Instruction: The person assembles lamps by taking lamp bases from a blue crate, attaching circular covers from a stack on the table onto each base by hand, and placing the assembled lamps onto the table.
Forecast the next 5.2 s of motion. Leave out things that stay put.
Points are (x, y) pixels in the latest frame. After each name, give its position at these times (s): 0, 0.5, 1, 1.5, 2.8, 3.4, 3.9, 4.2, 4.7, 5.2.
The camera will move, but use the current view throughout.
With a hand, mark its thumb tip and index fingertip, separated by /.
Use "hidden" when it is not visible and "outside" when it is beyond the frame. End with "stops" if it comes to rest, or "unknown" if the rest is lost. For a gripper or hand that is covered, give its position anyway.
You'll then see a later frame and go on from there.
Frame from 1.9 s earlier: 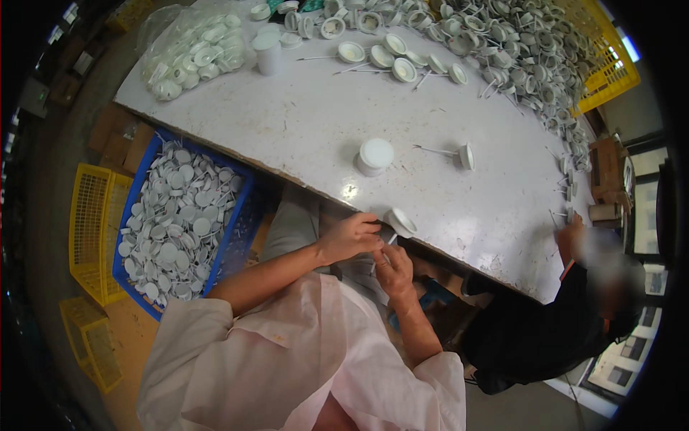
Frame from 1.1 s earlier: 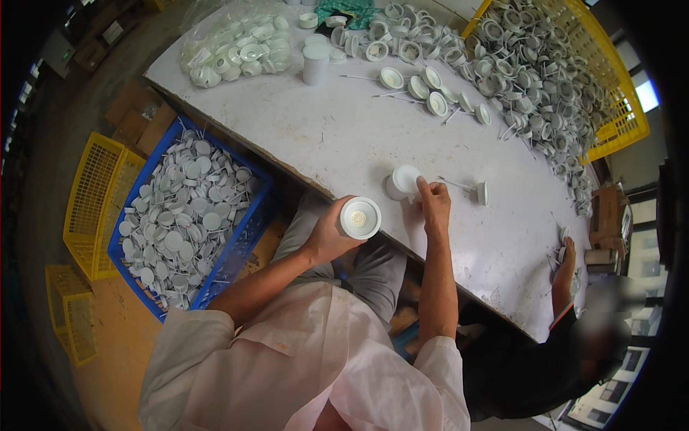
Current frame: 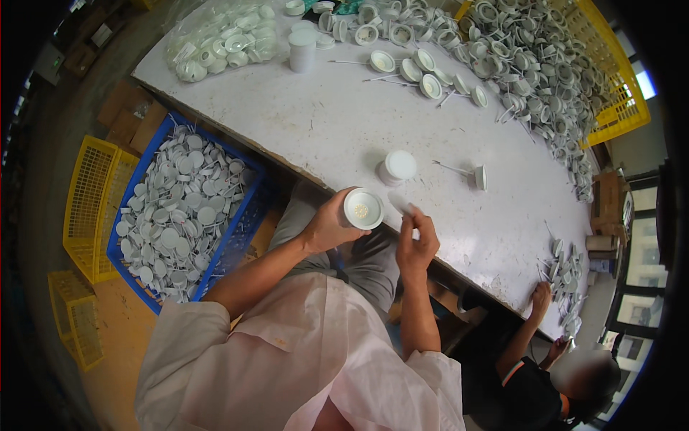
white lamp base with wire: (363, 209) (361, 212) (359, 213) (334, 205) hidden hidden hidden hidden hidden hidden
white lamp base with wire: (479, 177) (479, 177) (479, 177) (479, 177) (372, 216) (334, 210) (337, 213) (349, 215) (359, 214) (358, 218)
white circular cover: (402, 205) (362, 211) (359, 212) (334, 204) hidden hidden hidden hidden hidden hidden
white circular cover: (401, 165) (401, 165) (401, 165) (401, 165) (401, 165) (400, 165) (412, 180) (410, 202) (365, 213) (360, 216)
left hand: (366, 232)/(364, 193) (363, 216)/(363, 195) (358, 210)/(360, 194) (332, 201)/(330, 187) (383, 244)/(380, 200) (344, 231)/(336, 194) (348, 235)/(341, 202) (356, 238)/(352, 199) (368, 229)/(368, 203) (361, 217)/(364, 200)
right hand: (403, 219)/(405, 207) (374, 240)/(367, 218) (369, 239)/(363, 219) (370, 230)/(368, 215) (365, 250)/(365, 245) (411, 166)/(412, 180) (423, 180)/(415, 187) (418, 210)/(412, 207) (376, 242)/(372, 220) (365, 246)/(363, 225)

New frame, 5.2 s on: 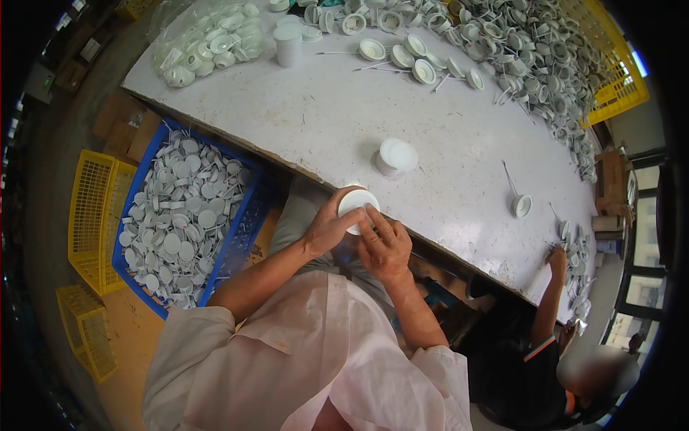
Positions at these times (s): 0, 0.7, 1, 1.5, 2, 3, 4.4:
white lamp base with wire: (358, 210) (289, 187) (188, 200) hidden hidden hidden hidden
white lamp base with wire: (521, 205) (521, 205) (525, 205) (515, 210) (338, 225) (357, 207) (351, 208)
white circular cover: (358, 209) (288, 186) (186, 200) hidden hidden hidden hidden
white circular cover: (401, 155) (401, 155) (401, 155) (401, 155) (401, 155) (405, 192) (356, 209)
left hand: (361, 210)/(362, 192) (292, 194)/(289, 176) (190, 201)/(185, 194) (230, 196)/(230, 182) (344, 253)/(345, 203) (362, 234)/(359, 193) (357, 213)/(352, 189)
right hand: (366, 239)/(362, 217) (423, 211)/(442, 191) (511, 202)/(536, 212) (493, 213)/(528, 209) (377, 229)/(390, 185) (413, 196)/(410, 199) (364, 208)/(374, 212)

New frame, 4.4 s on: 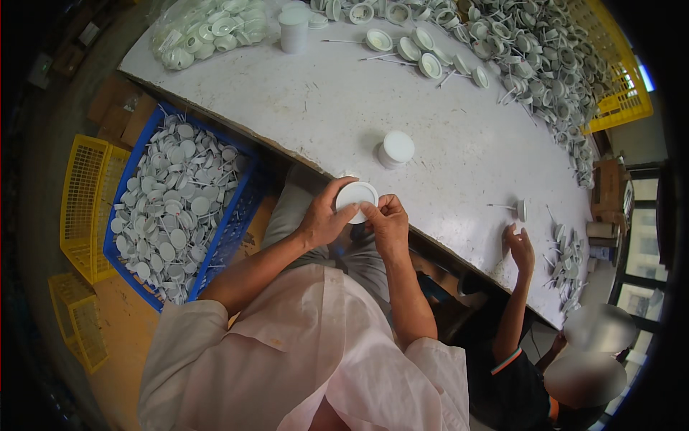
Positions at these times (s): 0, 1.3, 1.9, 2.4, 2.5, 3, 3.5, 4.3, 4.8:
white lamp base with wire: (521, 210) (483, 187) (321, 192) (328, 197) (331, 197) (344, 199) (363, 200) (361, 208) (311, 184)
white circular cover: (398, 145) (398, 145) (398, 145) (402, 148) (412, 155) (420, 171) (366, 203) (359, 206) (309, 182)
left hand: (358, 206)/(353, 181) (224, 199)/(225, 193) (344, 215)/(324, 176) (347, 219)/(329, 184) (349, 219)/(332, 184) (354, 222)/(342, 184) (369, 223)/(362, 181) (360, 210)/(363, 186) (313, 191)/(306, 169)
right hand: (364, 201)/(374, 205) (466, 210)/(464, 214) (405, 186)/(409, 191) (417, 151)/(415, 167) (423, 157)/(419, 170) (430, 178)/(423, 180) (383, 223)/(378, 205) (370, 228)/(367, 213) (378, 226)/(379, 210)

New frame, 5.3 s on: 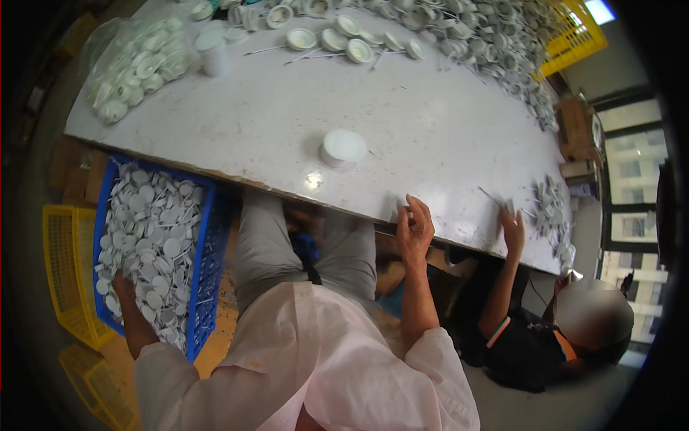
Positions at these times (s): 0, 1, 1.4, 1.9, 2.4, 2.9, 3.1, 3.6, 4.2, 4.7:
white lamp base with wire: hidden (449, 153) (334, 219) (321, 220) (306, 221) (304, 223) (306, 217) (317, 216) (313, 218) (312, 220)
white circular cover: (347, 145) (347, 145) (347, 145) (345, 147) (350, 161) (356, 163) (354, 187) (325, 215) (311, 222) (309, 222)
left hand: (118, 273)/(116, 269) (272, 247)/(278, 243) (346, 241)/(331, 205) unknown
right hand: (402, 209)/(407, 196) (440, 180)/(443, 188) (346, 255)/(353, 255) (362, 142)/(367, 156) (365, 160)/(364, 167) (369, 166)/(369, 169) (363, 188)/(363, 187) (338, 209)/(339, 210) (322, 217)/(331, 214) (319, 217)/(329, 219)

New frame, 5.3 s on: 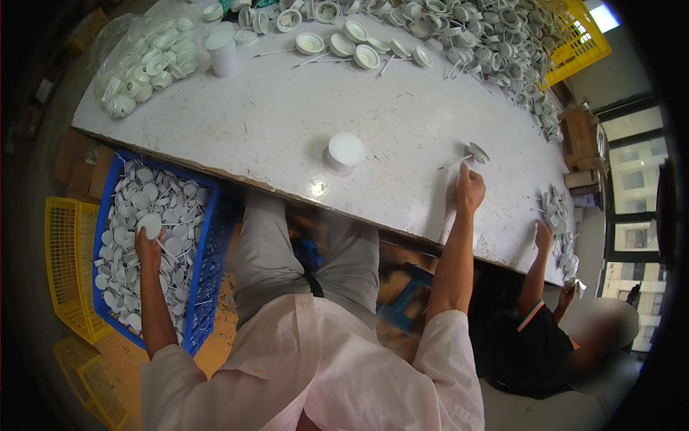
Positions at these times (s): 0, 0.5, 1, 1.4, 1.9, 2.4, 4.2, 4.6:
white lamp base with wire: (477, 153) (473, 159) (330, 210) (305, 218) (306, 215) (322, 210) (212, 213) hidden
white circular cover: (347, 149) (347, 149) (347, 149) (346, 150) (361, 171) (340, 208) (210, 214) hidden
left hand: (143, 228)/(145, 223) (161, 248)/(160, 243) (345, 233)/(323, 187) (318, 235)/(295, 200) (322, 232)/(300, 198) (334, 233)/(322, 194) (208, 208)/(209, 201) (138, 256)/(138, 250)
right hand: (464, 166)/(467, 175) (457, 172)/(453, 178) (335, 237)/(334, 232) (362, 150)/(365, 163) (374, 174)/(370, 179) (360, 219)/(355, 204) (370, 222)/(368, 208) (376, 218)/(373, 207)

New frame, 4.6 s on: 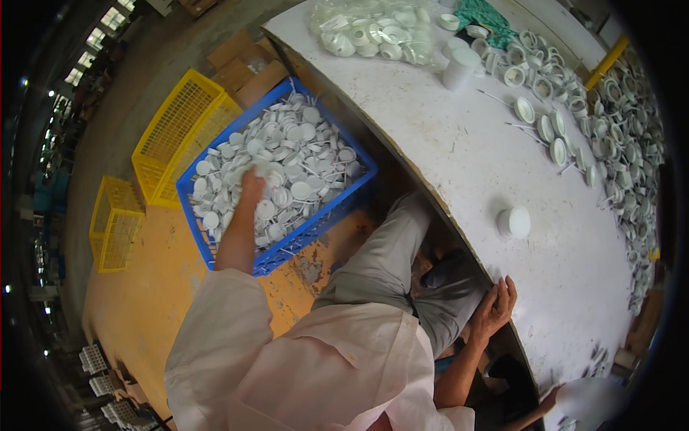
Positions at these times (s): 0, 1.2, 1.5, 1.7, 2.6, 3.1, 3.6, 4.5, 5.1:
white lamp base with wire: hidden hidden hidden hidden (608, 303) (608, 303) (606, 298) (504, 287) (471, 261)
left hand: (297, 173)/(300, 169) (292, 197)/(287, 168) (287, 200)/(279, 171) (305, 205)/(288, 174) (328, 181)/(331, 151) (320, 182)/(319, 172) (344, 251)/(344, 245) (482, 312)/(496, 275) (467, 286)/(471, 246)
right hand: (510, 305)/(515, 295) (527, 316)/(534, 313) (529, 311)/(537, 307) (527, 312)/(535, 307) (518, 313)/(526, 307) (572, 332)/(575, 336) (592, 307)/(591, 310) (479, 312)/(482, 314) (521, 271)/(524, 275)

